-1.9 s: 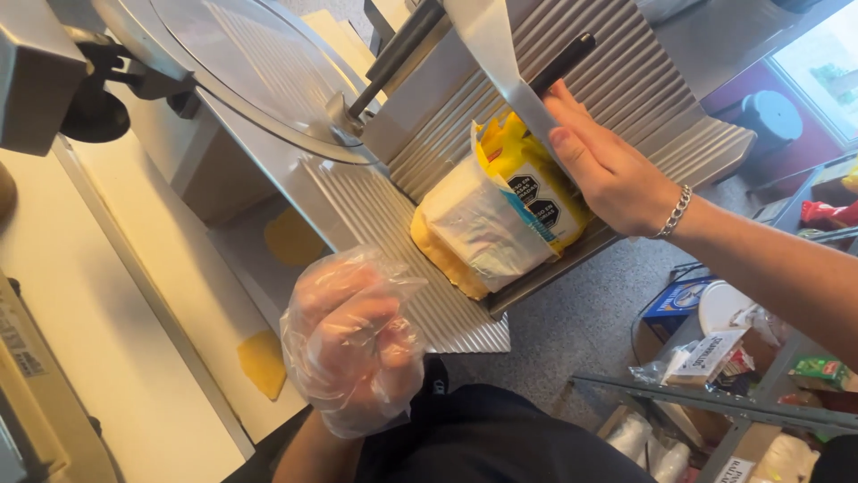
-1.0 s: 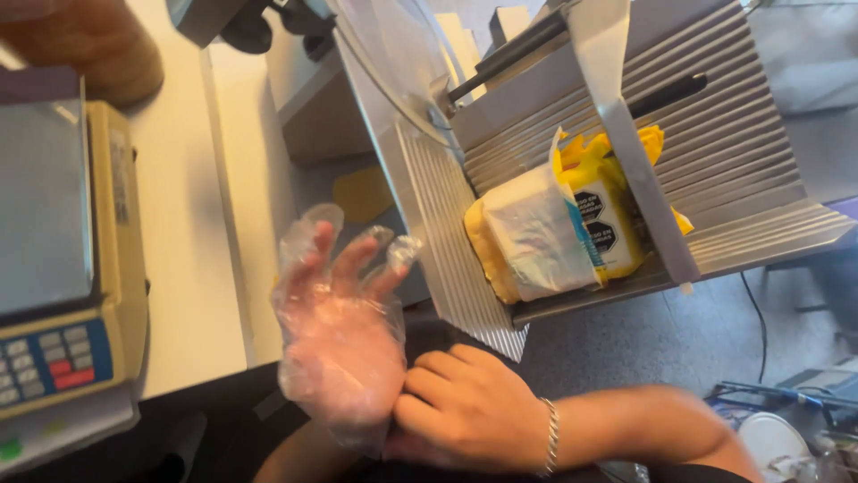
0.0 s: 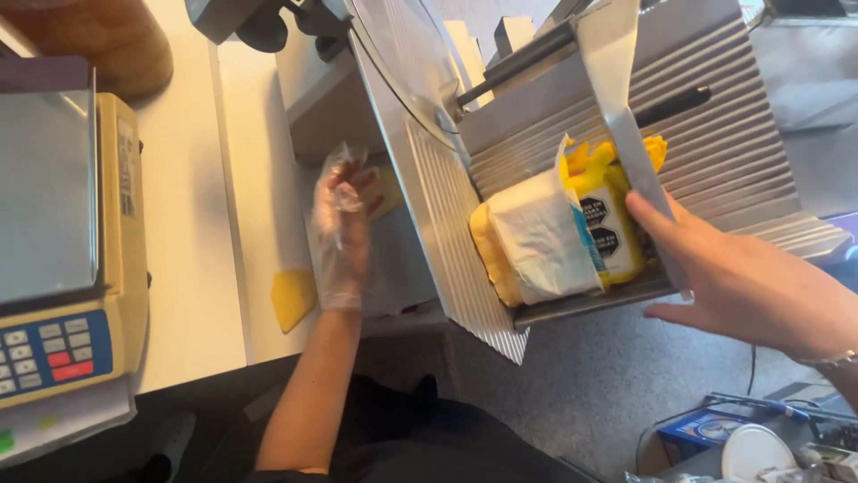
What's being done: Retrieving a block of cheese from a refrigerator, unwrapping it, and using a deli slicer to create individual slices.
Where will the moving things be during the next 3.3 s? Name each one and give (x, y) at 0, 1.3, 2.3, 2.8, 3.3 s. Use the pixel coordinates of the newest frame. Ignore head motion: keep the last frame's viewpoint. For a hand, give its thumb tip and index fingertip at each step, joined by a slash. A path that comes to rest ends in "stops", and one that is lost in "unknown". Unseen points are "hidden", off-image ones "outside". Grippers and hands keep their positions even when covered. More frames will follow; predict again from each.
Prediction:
cheese block in yellow and white wrapper: (555, 231) (515, 144) (494, 92) (478, 59) hidden
ribbed metal slicer carriage with pusher arm: (633, 172) (579, 86) (558, 42) (539, 12) hidden
thin yellow cheese slice: hidden hidden hidden (414, 157) (346, 177)
left hand: (343, 189)/(348, 160) (452, 181)/(420, 137) (445, 161)/(446, 154) (432, 158)/(433, 140) (333, 156)/(331, 160)
right hand: (652, 322)/(631, 197) (590, 229)/(595, 114) (565, 156)/(574, 44) (541, 129)/(549, 3) unknown

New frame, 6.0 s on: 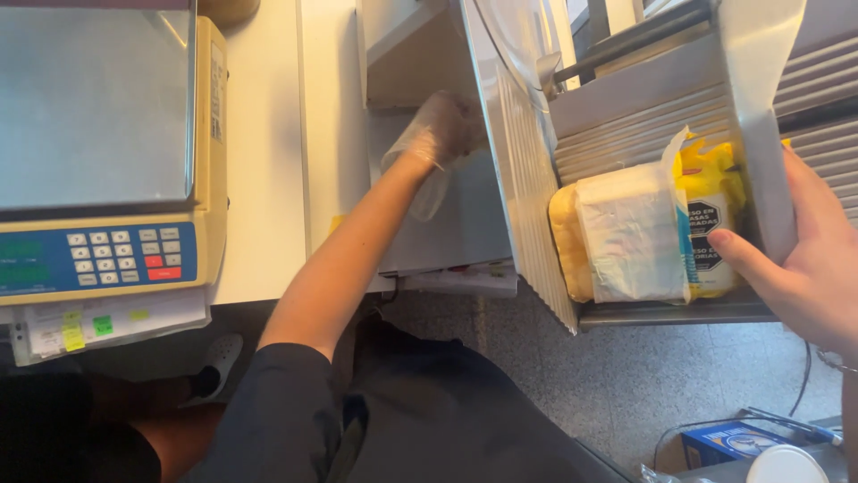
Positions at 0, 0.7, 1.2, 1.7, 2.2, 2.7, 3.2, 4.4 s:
cheese block in yellow and white wrapper: (643, 233) (643, 228) (646, 230) (643, 224) (639, 218) (623, 169) (609, 105) outside
ribbed metal slicer carriage with pusher arm: (737, 181) (734, 179) (737, 179) (733, 171) (730, 163) (706, 106) (686, 27) outside
thin yellow cheese slice: (469, 140) (458, 149) (440, 148) (438, 144) (436, 146) (436, 146) (436, 146) hidden
left hand: (467, 133)/(471, 144) (453, 146)/(453, 132) (427, 147)/(423, 152) (426, 158)/(405, 155) (430, 141)/(415, 117) (480, 135)/(481, 126) (521, 130)/(509, 77) (462, 103)/(461, 115)
right hand: (715, 230)/(738, 149) (721, 231)/(756, 140) (720, 230)/(751, 145) (725, 230)/(757, 140) (728, 196)/(737, 122) (704, 134)/(720, 76) (686, 57)/(696, 5) outside

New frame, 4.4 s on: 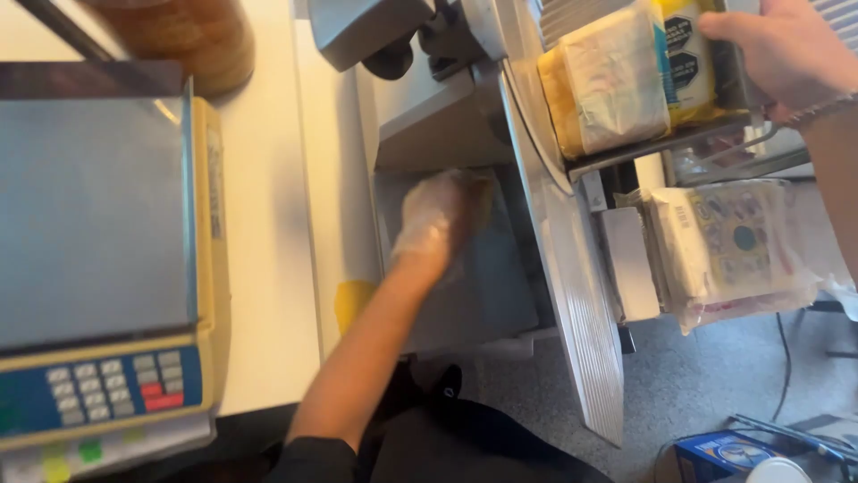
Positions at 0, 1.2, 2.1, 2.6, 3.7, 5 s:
cheese block in yellow and white wrapper: (626, 78) (691, 330) (676, 266) (663, 212) hidden (693, 341)
ribbed metal slicer carriage with pusher arm: (711, 40) (798, 290) (774, 212) (761, 150) hidden (790, 293)
thin yellow cheese slice: (476, 197) (450, 213) (450, 213) (450, 213) (450, 213) hidden
thin yellow cheese slice: hidden hidden hidden hidden (502, 218) (461, 210)
left hand: (487, 183)/(483, 190) (437, 228)/(421, 234) (521, 231)/(520, 191) (549, 211)/(540, 162) (504, 215)/(497, 219) (446, 219)/(439, 219)
right hand: (709, 13)/(707, 12) (820, 401)/(852, 286) (784, 230)/(770, 202) (760, 161)/(743, 126) unknown

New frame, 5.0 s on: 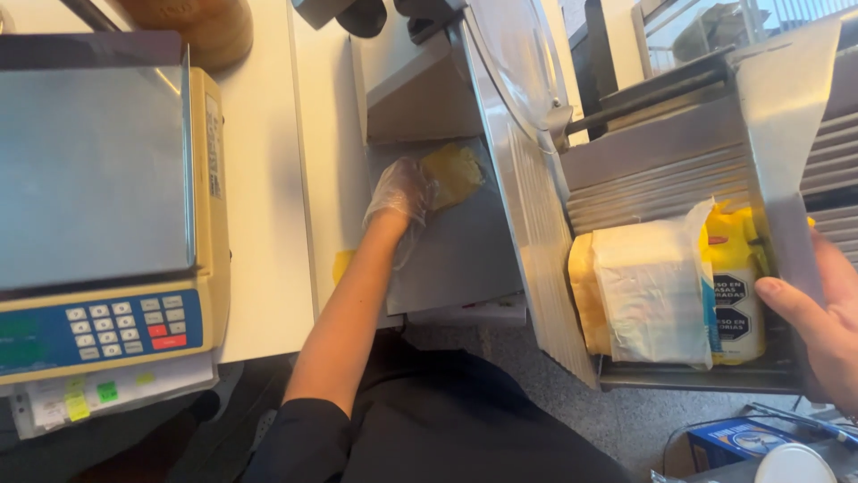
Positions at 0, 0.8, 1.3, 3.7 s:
ribbed metal slicer carriage with pusher arm: (757, 235) (755, 231) (751, 228) (748, 215)
left hand: (432, 183)/(428, 184) (416, 191)/(407, 193) (440, 190)/(418, 172) (417, 251)/(407, 222)
right hand: (765, 278)/(756, 218) (765, 273)/(749, 230) (767, 315)/(808, 251) outside

